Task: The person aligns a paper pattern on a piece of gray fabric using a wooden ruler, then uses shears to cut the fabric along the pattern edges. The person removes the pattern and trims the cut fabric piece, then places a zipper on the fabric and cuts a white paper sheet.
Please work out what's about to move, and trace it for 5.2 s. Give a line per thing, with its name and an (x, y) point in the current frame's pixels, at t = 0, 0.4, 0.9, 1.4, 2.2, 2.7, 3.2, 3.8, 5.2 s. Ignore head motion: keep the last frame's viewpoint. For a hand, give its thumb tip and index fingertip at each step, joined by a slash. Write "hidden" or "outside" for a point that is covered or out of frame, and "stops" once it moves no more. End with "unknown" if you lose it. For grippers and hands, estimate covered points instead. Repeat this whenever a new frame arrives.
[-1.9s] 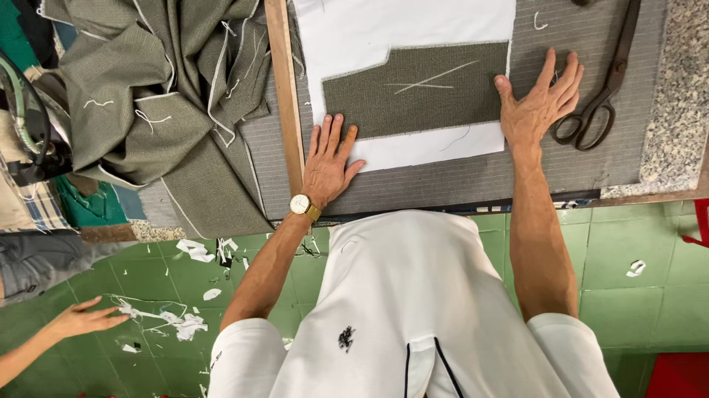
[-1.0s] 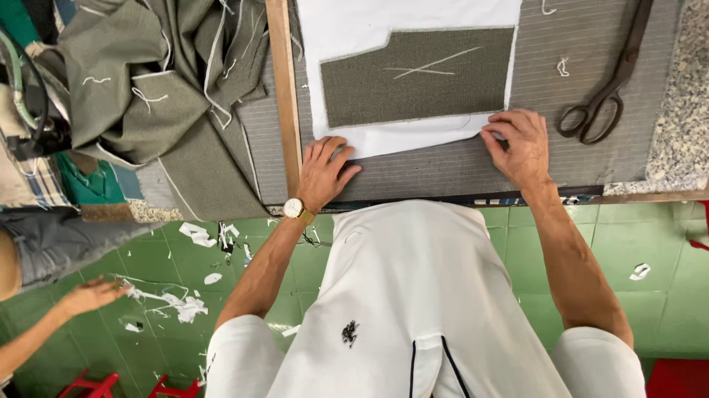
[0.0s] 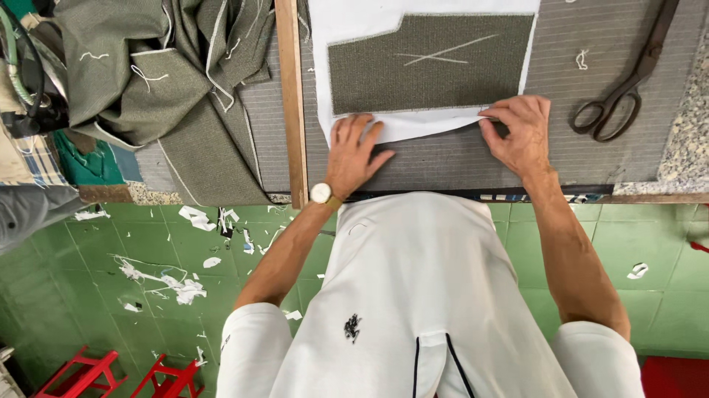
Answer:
white fabric sheet: (423, 35) (423, 38) (424, 36) (423, 34) (424, 20) (424, 28) (422, 36) stops
left hand: (394, 150)/(384, 124) (390, 141)/(398, 125) (424, 136)/(426, 126) (346, 123)/(342, 122) (344, 126)/(338, 127) (350, 145)/(344, 141) (344, 114)/(344, 109) (346, 124)/(346, 121) (351, 128)/(342, 135)
right hand: (482, 119)/(480, 117) (488, 127)/(485, 125) (483, 124)/(482, 122) (500, 114)/(504, 105) (501, 113)/(504, 110) (505, 127)/(507, 122) (504, 107)/(505, 101) (506, 106)/(510, 108) (508, 115)/(508, 110)

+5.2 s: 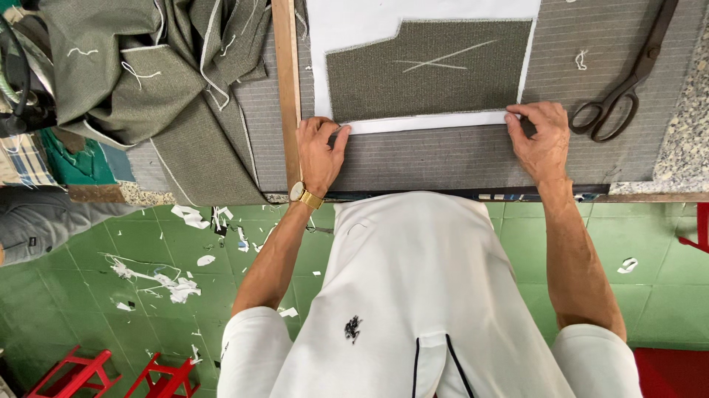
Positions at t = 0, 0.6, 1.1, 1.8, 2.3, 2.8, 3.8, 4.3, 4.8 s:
white fabric sheet: (421, 39) (425, 35) (424, 29) (423, 18) (432, 12) (431, 22) (434, 35) (435, 35) (436, 29)
wooden ruler: (288, 77) (288, 77) (288, 77) (273, 47) (405, 114) (426, 115) (425, 119) (428, 119) (432, 118)
left hand: (349, 127)/(340, 134) (343, 117)/(331, 122) (340, 116)/(329, 123) (290, 117)/(276, 115) (393, 199)/(375, 175) (413, 194)/(395, 174) stops
right hand: (507, 114)/(507, 109) (509, 106)/(515, 96) (511, 107)/(517, 96) stops

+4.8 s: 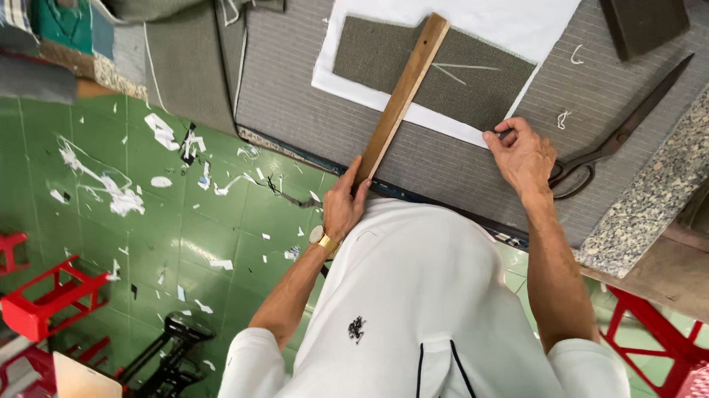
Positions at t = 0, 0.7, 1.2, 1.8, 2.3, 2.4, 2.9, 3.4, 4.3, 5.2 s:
wooden ruler: (399, 102) (325, 43) (291, 1) (291, 1) (291, 1) (291, 1) (291, 1) (291, 1) (283, 17) (398, 88)
left hand: (369, 182)/(361, 156) (309, 132)/(294, 110) (348, 32)/(353, 13) (357, 14)/(353, 17) (360, 35)/(356, 24) (365, 103)/(363, 90) (361, 131)/(361, 112) (348, 88)/(337, 89) (284, 88)/(270, 83) (370, 168)/(363, 144)
right hand: (487, 134)/(499, 134) (467, 163)/(473, 155) (515, 74)/(526, 56) (528, 60)/(528, 60) (510, 86)/(512, 79) (459, 145)/(465, 137) (465, 142)/(465, 140) (482, 133)/(484, 127) (485, 128)/(492, 119) (482, 127)/(489, 120)

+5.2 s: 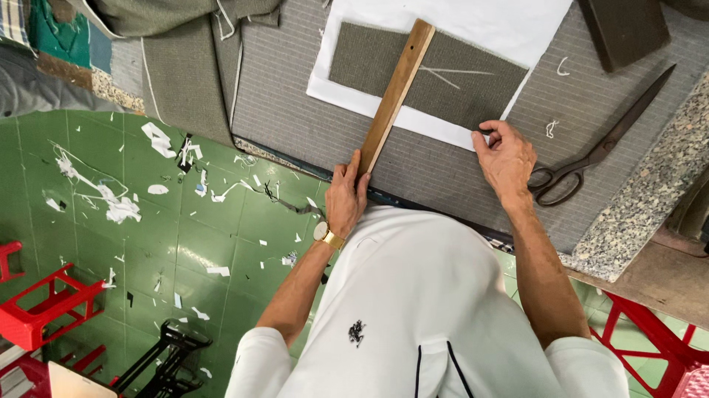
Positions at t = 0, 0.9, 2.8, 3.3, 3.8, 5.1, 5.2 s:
wooden ruler: (392, 102) (391, 99) (272, 8) (265, 24) stops
large crumpled gray fabric with white edging: (188, 33) (188, 33) (188, 33) (188, 33) (188, 33) outside outside
left hand: (366, 176)/(359, 152) (367, 175)/(359, 151) (302, 26)/(300, 13) outside (284, 37)/(283, 34) (237, 98)/(244, 102) (248, 103)/(257, 108)
right hand: (475, 136)/(482, 129) (478, 135)/(484, 129) (432, 239)/(438, 259) (311, 252)/(323, 265) (291, 69)/(290, 89) (235, 23)/(249, 35) (251, 44)/(263, 44)

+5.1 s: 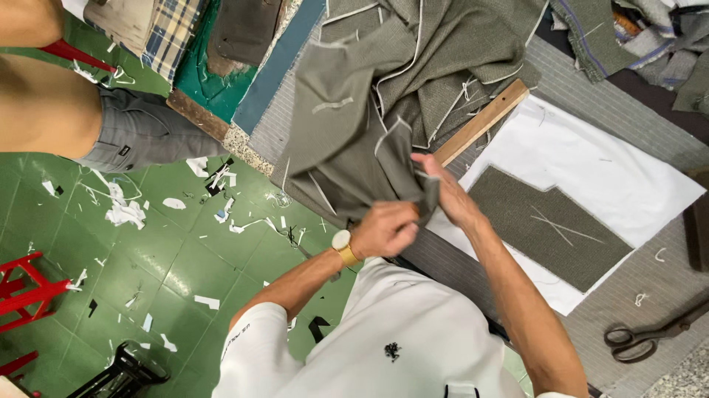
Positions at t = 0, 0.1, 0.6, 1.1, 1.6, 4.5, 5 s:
large crumpled gray fabric with white edging: (382, 99) (385, 100) (399, 90) (411, 68) (412, 64) (420, 41) (420, 71)
left hand: (415, 223)/(416, 225) (426, 232)/(428, 234) (362, 105)/(356, 99) outside (420, 26)/(425, 15) outside (287, 76)/(293, 55)
right hand: (426, 158)/(413, 157) (420, 169)/(414, 161) (387, 210)/(387, 183) (374, 209)/(368, 189) (388, 207)/(389, 191) unknown

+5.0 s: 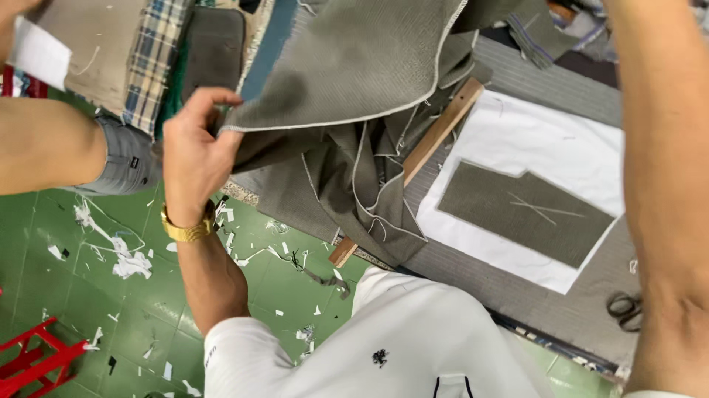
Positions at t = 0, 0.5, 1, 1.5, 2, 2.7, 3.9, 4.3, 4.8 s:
large crumpled gray fabric with white edging: (360, 94) (380, 121) (394, 121) (385, 116) (350, 142) (373, 108) hidden hidden (360, 91)
left hand: (238, 120)/(239, 101) (346, 192)/(337, 174) (428, 156)/(428, 126) (460, 114)/(454, 114) (188, 86)/(194, 92) (380, 49)/(380, 54) (318, 122)/(292, 98) (395, 61)/(355, 23) outside

